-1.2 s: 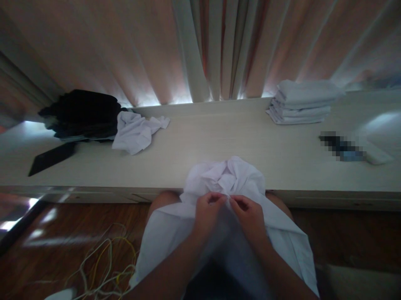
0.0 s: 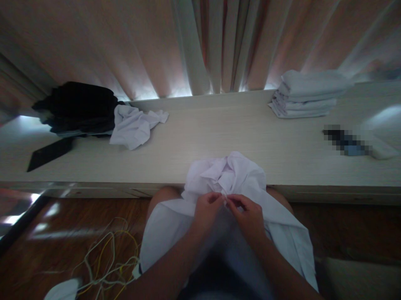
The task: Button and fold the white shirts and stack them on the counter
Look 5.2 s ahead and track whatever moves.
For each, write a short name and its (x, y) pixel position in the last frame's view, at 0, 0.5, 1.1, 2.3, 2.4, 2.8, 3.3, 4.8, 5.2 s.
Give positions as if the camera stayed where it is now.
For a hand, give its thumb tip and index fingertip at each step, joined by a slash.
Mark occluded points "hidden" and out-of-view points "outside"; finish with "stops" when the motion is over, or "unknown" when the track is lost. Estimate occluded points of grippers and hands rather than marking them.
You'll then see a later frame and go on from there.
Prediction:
left hand: (225, 196)/(227, 199) (225, 199)/(225, 202) (223, 199)/(223, 202) (223, 202)/(224, 202) (223, 203)/(224, 203) (223, 202)/(223, 203) (224, 202)/(223, 204) (185, 200)/(190, 199) (190, 206)/(189, 209)
right hand: (228, 202)/(226, 199) (227, 201)/(227, 199) (224, 201)/(226, 198) (225, 204)/(230, 200) (224, 205)/(230, 201) (224, 203)/(229, 200) (225, 203)/(230, 200) (264, 198)/(262, 198) (265, 210)/(262, 212)

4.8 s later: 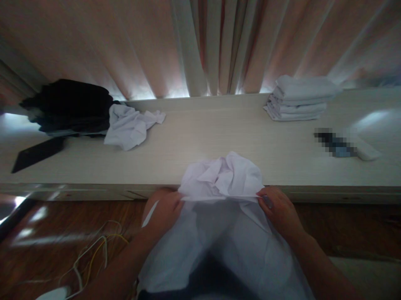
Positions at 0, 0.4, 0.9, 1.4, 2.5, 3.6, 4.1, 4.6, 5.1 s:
white collared shirt: (223, 213) (225, 216) (228, 222) (227, 224) (228, 226) (231, 229) stops
left hand: (182, 201)/(186, 200) (187, 207)/(185, 210) (197, 229)/(203, 229) (215, 242)/(213, 248) (218, 247)/(215, 254) (223, 254)/(222, 272) (221, 255)/(219, 272) (224, 267)/(222, 279) (224, 270)/(225, 282)
right hand: (260, 198)/(258, 198) (261, 210)/(258, 212) (251, 216)/(250, 226) (240, 234)/(239, 249) (228, 254)/(221, 251) (231, 263)/(224, 259) (230, 258)/(232, 261) (231, 261)/(235, 262) (232, 261)/(231, 252)

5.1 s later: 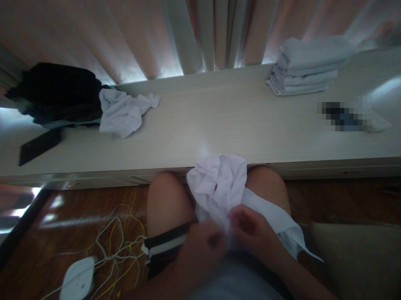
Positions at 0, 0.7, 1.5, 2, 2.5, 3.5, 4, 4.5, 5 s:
white collared shirt: (229, 202) (230, 203) (230, 207) (231, 206) (217, 169) (220, 142) (218, 144) (224, 144) (215, 140)
left hand: (222, 237)/(224, 246) (228, 236)/(224, 250) (222, 231)/(213, 233) (223, 229)/(213, 233) (220, 202)/(202, 210) (209, 143)/(209, 137) (212, 131)/(210, 134) (221, 134)/(220, 137) (205, 111)/(205, 120)
right hand: (229, 229)/(229, 222) (231, 229)/(228, 227) (237, 230)/(237, 220) (246, 181)/(248, 177) (226, 119)/(222, 122) (223, 135)/(230, 134) (227, 130)/(227, 134) (237, 126)/(234, 133) (222, 113)/(220, 115)

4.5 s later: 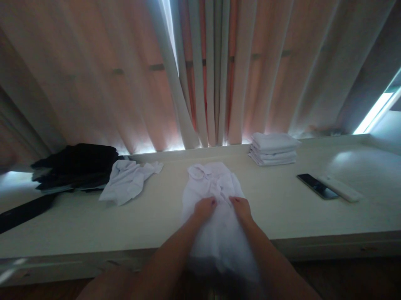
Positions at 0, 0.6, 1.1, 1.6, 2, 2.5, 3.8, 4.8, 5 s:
white collared shirt: (219, 215) (209, 214) (210, 215) (204, 211) (201, 208) (203, 205) (204, 207) stops
left hand: (216, 203)/(215, 205) (200, 186)/(201, 193) unknown
right hand: (229, 197)/(227, 203) (215, 189)/(213, 189) (208, 187)/(208, 185) (203, 191)/(203, 187) (201, 194)/(195, 190) (204, 194)/(203, 193) (204, 196)/(206, 195) stops

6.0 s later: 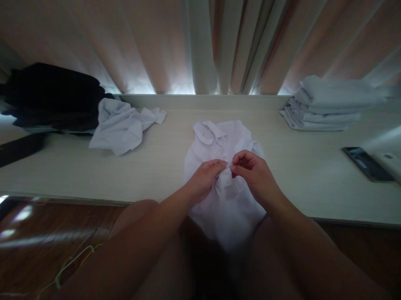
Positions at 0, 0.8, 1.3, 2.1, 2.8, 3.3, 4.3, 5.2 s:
left hand: (229, 165)/(231, 171) (232, 170)/(231, 173) (228, 171)/(228, 174) (226, 174)/(225, 177) (229, 169)/(228, 175) (231, 168)/(228, 172) (226, 161)/(223, 169) (226, 165)/(223, 171)
right hand: (232, 168)/(235, 164) (231, 167)/(234, 165) (232, 166)/(234, 163) (233, 168)/(234, 166) (232, 168)/(232, 166) (233, 168)/(232, 165) (233, 164)/(234, 172) (229, 169)/(230, 173)

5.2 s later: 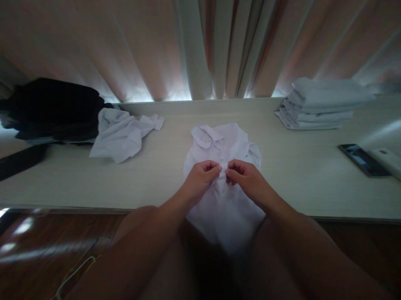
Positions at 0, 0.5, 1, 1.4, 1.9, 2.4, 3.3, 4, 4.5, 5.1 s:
left hand: (223, 168)/(221, 174) (221, 164)/(220, 173) (225, 171)/(226, 175) (239, 181)/(240, 177) (237, 178)/(236, 173) (225, 164)/(224, 168) (223, 169)/(218, 160) (225, 170)/(219, 161) (226, 169)/(225, 171) (230, 172)/(226, 169)
right hand: (226, 172)/(228, 175) (233, 165)/(236, 170) (249, 145)/(248, 145) (245, 146)/(243, 146) (243, 148)/(241, 151) (226, 171)/(230, 173) (233, 168)/(234, 170) (228, 168)/(231, 168) stops

